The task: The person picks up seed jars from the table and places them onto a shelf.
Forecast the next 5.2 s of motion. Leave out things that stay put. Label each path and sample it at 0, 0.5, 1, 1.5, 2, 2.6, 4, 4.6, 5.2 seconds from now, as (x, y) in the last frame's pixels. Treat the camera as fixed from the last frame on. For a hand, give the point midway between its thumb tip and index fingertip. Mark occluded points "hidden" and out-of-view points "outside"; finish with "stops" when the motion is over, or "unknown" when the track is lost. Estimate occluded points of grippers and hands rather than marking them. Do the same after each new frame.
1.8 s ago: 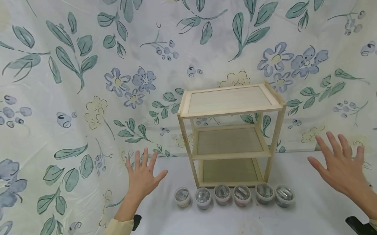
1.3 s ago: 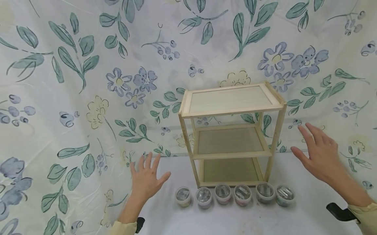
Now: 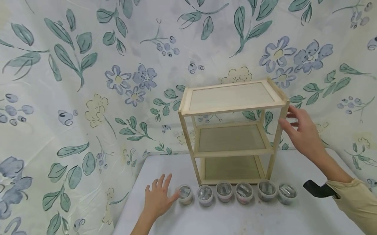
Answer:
seed jar with orange label: (185, 195) (185, 195) (184, 194) (184, 195) (184, 195) (184, 196) (184, 194) (163, 164) (155, 131)
left hand: (167, 181) (171, 188) (175, 193) (176, 194) (176, 195) (176, 195) (175, 194) (156, 165) (147, 133)

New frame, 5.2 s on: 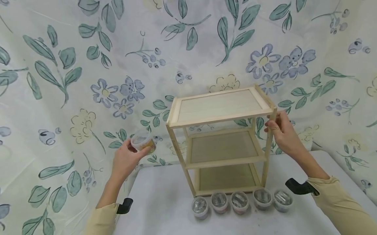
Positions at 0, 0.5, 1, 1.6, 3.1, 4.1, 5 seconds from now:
seed jar with orange label: (143, 143) (142, 120) (153, 105) (203, 86) (247, 93) stops
left hand: (136, 145) (135, 122) (146, 107) (194, 89) (238, 95) (230, 95) (192, 92)

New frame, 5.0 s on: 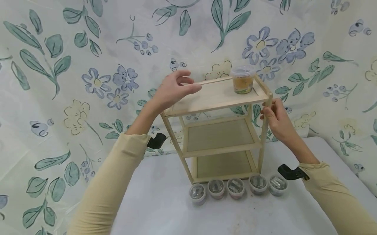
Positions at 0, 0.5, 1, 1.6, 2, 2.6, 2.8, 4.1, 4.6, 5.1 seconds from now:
seed jar with purple label: (197, 194) (197, 194) (197, 194) (197, 194) (197, 194) (197, 194) (197, 194) (197, 193) (197, 194) (193, 187)
left hand: (186, 81) (155, 93) (141, 122) (150, 143) (155, 153) (168, 177) (174, 183) (189, 192) (189, 193) (187, 185)

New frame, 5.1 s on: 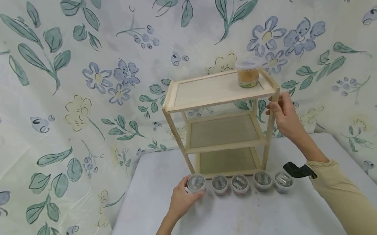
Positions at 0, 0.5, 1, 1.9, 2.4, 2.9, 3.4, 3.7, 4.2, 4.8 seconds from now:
seed jar with purple label: (196, 184) (196, 173) (189, 151) (182, 95) (178, 79) (181, 84) stops
left hand: (189, 182) (189, 173) (183, 151) (174, 94) (169, 78) (173, 83) (174, 84) (174, 85) (171, 81) (164, 79)

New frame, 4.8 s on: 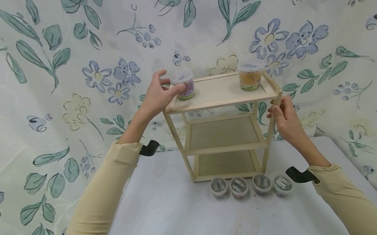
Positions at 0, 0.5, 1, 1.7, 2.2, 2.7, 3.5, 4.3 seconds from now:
left hand: (165, 79) (156, 89) (147, 102) (153, 130) (161, 146) (170, 159) (186, 178) (206, 184)

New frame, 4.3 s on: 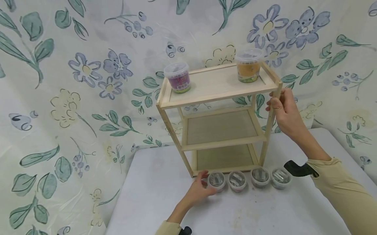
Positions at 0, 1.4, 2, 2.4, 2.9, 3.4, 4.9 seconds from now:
seed jar with pinkish label: (216, 181) (216, 182) (214, 179) (217, 173) (219, 151) (224, 133) (245, 116)
left hand: (203, 179) (207, 178) (206, 177) (209, 170) (211, 149) (214, 130) (234, 111)

